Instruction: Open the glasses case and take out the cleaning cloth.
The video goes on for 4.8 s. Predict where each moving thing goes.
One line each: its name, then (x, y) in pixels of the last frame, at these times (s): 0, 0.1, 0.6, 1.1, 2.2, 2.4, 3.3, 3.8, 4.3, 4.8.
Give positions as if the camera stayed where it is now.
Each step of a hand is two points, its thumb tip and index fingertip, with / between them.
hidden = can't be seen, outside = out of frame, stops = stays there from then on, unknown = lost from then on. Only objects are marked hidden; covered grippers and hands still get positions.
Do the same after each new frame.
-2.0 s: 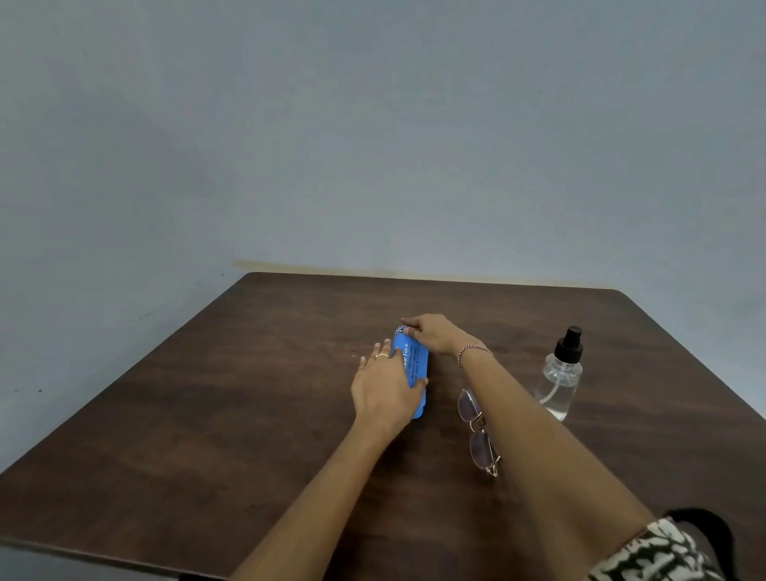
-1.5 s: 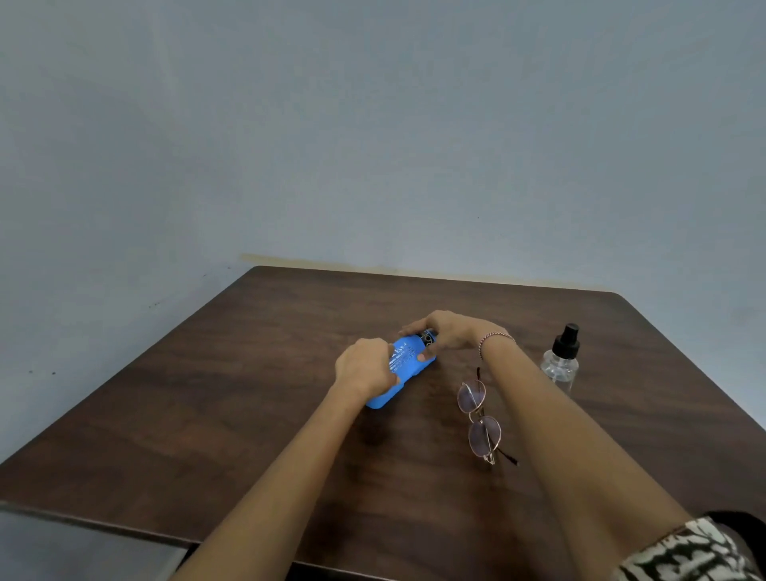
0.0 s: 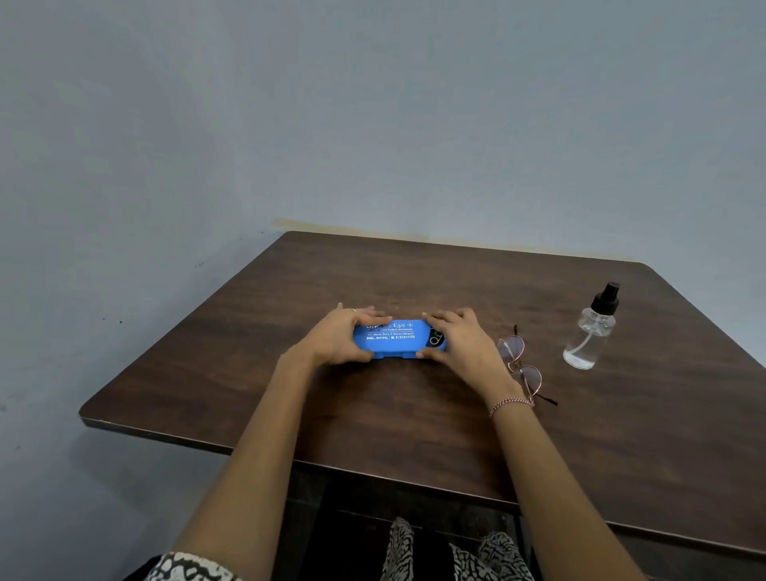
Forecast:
yellow cleaning cloth: hidden hidden hidden hidden (393, 337) (393, 337) (404, 334) (405, 326) (413, 323) (430, 333)
left hand: (371, 354)/(389, 315) (373, 351)/(382, 299) (370, 357)/(360, 313) (372, 357)/(348, 315) (364, 337)/(320, 292) (358, 326)/(356, 337) (354, 334)/(365, 323) (354, 327)/(363, 324) (370, 326)/(367, 329) (398, 339)/(395, 343)
right hand: (415, 351)/(425, 304) (406, 349)/(423, 293) (392, 345)/(391, 308) (395, 335)/(392, 304) (419, 316)/(429, 312) (431, 322)/(432, 320) (452, 331)/(445, 320) (442, 315)/(444, 316) (444, 311)/(449, 312) (448, 302)/(462, 287)

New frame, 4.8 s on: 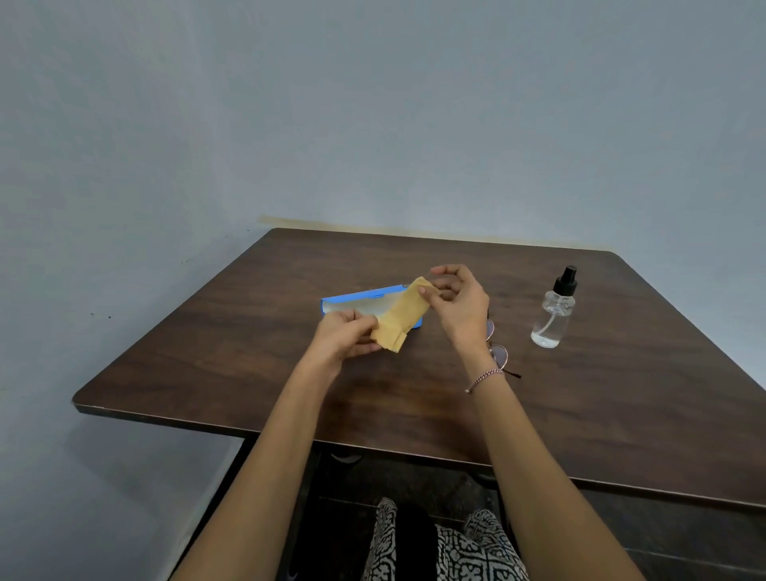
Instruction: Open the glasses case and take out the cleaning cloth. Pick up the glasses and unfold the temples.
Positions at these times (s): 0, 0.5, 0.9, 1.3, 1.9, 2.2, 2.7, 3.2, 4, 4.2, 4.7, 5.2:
yellow cleaning cloth: (402, 315) (400, 334) (413, 339) (412, 344) (409, 364) stops
round metal-framed glasses: (496, 346) (496, 346) (496, 346) (496, 346) (496, 346) (496, 346) (496, 346) (487, 347) (485, 347) (490, 340) (517, 333) (519, 336)
left hand: (375, 324)/(372, 327) (391, 326)/(392, 321) (391, 321)/(393, 318) (404, 351)/(401, 334) (398, 362)/(394, 344) (415, 343)/(410, 335) (459, 339)/(459, 348) (469, 335)/(466, 344) (463, 317)/(462, 323) (459, 310)/(462, 316) (479, 313)/(481, 317) (477, 315)/(482, 313)
right hand: (421, 287)/(433, 273) (402, 330)/(401, 306) (426, 325)/(424, 316) (418, 349)/(418, 328) (417, 368)/(418, 346) (431, 355)/(427, 340) (500, 347)/(504, 349) (509, 357)/(521, 356) (516, 360)/(532, 358) (528, 354)/(547, 351) (563, 349)/(578, 343) (560, 339)/(551, 339)

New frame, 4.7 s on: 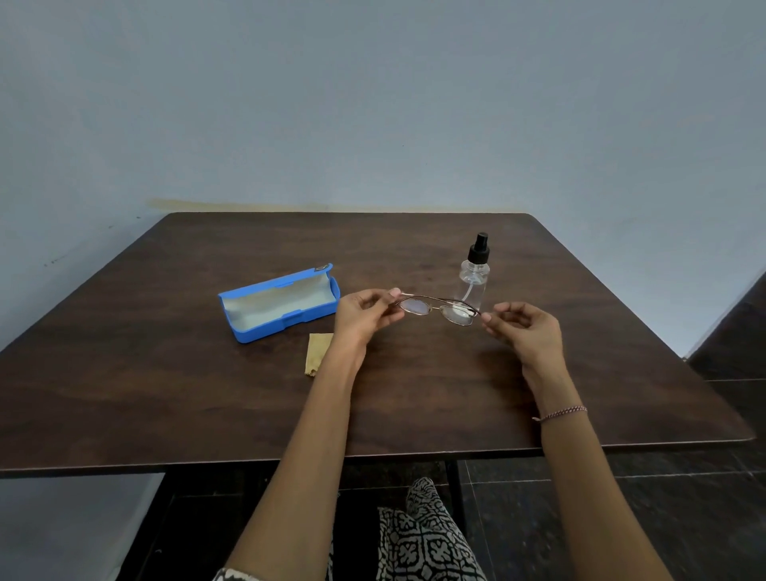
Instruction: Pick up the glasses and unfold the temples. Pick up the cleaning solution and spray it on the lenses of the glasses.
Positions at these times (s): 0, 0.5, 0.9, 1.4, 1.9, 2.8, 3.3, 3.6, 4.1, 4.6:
round metal-framed glasses: (437, 308) (437, 311) (444, 320) (436, 313) (434, 306) (412, 323) stops
clear spray bottle with black cap: (473, 277) (473, 277) (473, 277) (473, 277) (473, 277) (473, 277) (473, 277) (473, 277) (484, 276) (497, 260)
left hand: (397, 291)/(400, 295) (394, 293)/(398, 292) (407, 311)/(413, 314) (399, 300)/(403, 298) (386, 281)/(397, 287) (372, 313)/(370, 313) (364, 295)/(360, 304) (446, 262)/(429, 232) (486, 274)/(477, 249) (510, 284)/(485, 261)
right hand: (481, 318)/(495, 311) (477, 309)/(468, 311) (479, 312)/(477, 317) (476, 316)/(473, 325) (488, 297)/(474, 303) (451, 314)/(452, 310) (460, 303)/(454, 313) (514, 251)/(516, 231) (478, 271)/(499, 226) (500, 256)/(531, 215)

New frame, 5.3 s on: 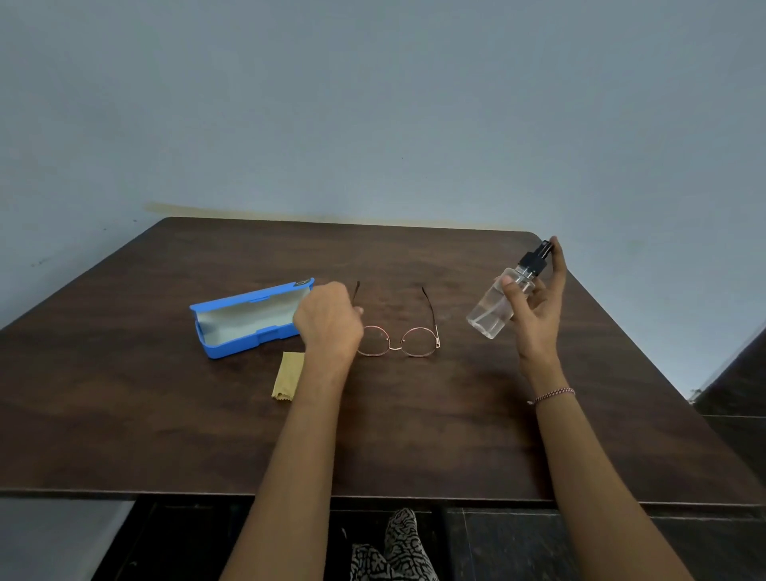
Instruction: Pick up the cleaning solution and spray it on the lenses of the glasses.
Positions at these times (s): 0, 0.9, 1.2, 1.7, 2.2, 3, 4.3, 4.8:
round metal-framed glasses: (395, 344) (416, 339) (438, 296) (437, 284) (440, 284) (437, 272) (449, 304) (438, 292)
clear spray bottle with black cap: (509, 291) (515, 299) (490, 310) (474, 320) (480, 317) (492, 313) (525, 302) (510, 305)
left hand: (355, 305)/(338, 305) (381, 313)/(377, 321) (413, 280)/(410, 281) (415, 276)/(411, 275) (417, 275)/(413, 275) (397, 278)/(398, 283) (409, 292)/(409, 294) (400, 282)/(398, 281)
right hand: (501, 277)/(551, 240) (503, 283)/(545, 237) (469, 298)/(497, 246) (455, 310)/(458, 270) (462, 309)/(470, 264) (471, 305)/(484, 259) (502, 286)/(546, 251) (482, 300)/(527, 253)

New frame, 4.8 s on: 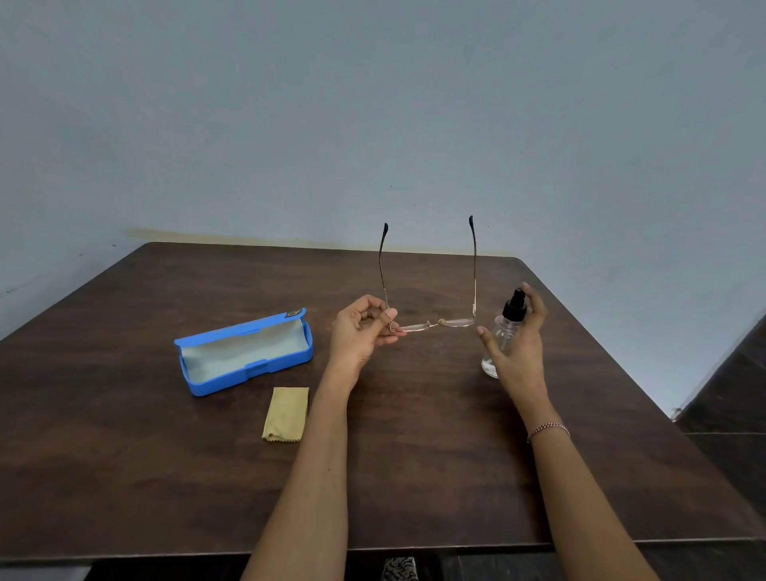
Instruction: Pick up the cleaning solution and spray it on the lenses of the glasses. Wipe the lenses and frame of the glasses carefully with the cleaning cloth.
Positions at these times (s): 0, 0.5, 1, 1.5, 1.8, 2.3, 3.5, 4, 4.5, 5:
yellow cleaning cloth: (286, 414) (286, 414) (290, 412) (314, 394) (396, 283) (385, 314) (379, 296) (374, 288) (368, 288) (368, 283)
round metal-framed glasses: (434, 323) (403, 310) (331, 306) (360, 303) (391, 308) (395, 316) (397, 297) (386, 285) (381, 287) (379, 293)
left hand: (394, 312)/(393, 311) (362, 294)/(360, 298) (285, 293)/(279, 297) (319, 289)/(316, 294) (360, 295)/(357, 295) (370, 303)/(367, 305) (365, 292)/(376, 276) (370, 298)/(376, 275) (368, 299)/(379, 285) (368, 302)/(379, 290)
right hand: (476, 329)/(520, 283) (483, 310)/(511, 281) (288, 414)/(291, 390) (317, 383)/(312, 379) (401, 281)/(396, 274) (375, 313)/(379, 307) (375, 306)/(382, 295) (376, 300)/(374, 274) (383, 302)/(366, 272) (381, 298)/(368, 270)

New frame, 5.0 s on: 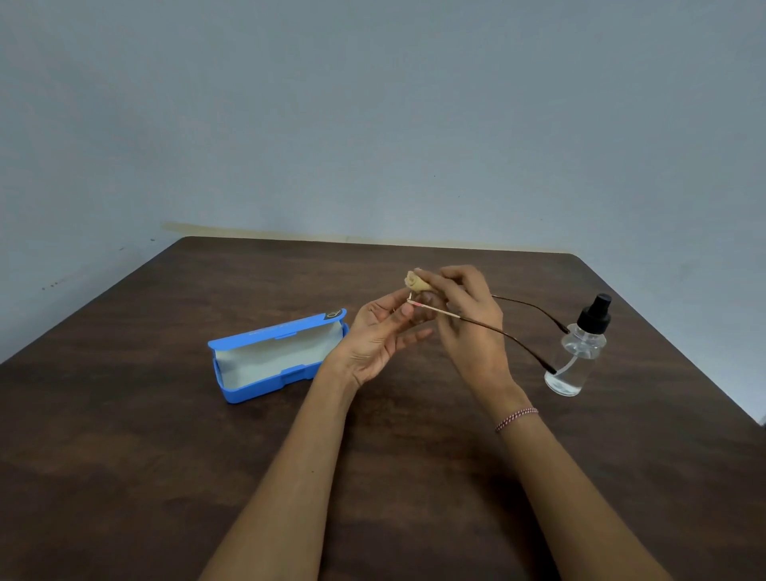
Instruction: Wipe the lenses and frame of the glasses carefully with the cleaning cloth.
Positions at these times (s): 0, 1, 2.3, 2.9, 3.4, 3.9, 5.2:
yellow cleaning cloth: (418, 283) (419, 282) (415, 286) (438, 292) (435, 299) (430, 295) (413, 298)
round metal-framed glasses: (432, 295) (427, 286) (423, 280) (429, 282) (422, 281) (421, 282) (414, 278)
left hand: (420, 305)/(430, 290) (421, 308)/(418, 269) (413, 300)/(416, 272) (423, 302)/(425, 273) (415, 299)/(416, 270) (414, 297)/(416, 273) (406, 294)/(410, 269)
right hand: (433, 299)/(419, 268) (427, 300)/(422, 269) (414, 298)/(413, 281) (435, 293)/(431, 283) (429, 295)/(427, 286) (422, 299)/(423, 288) (424, 303)/(410, 281)

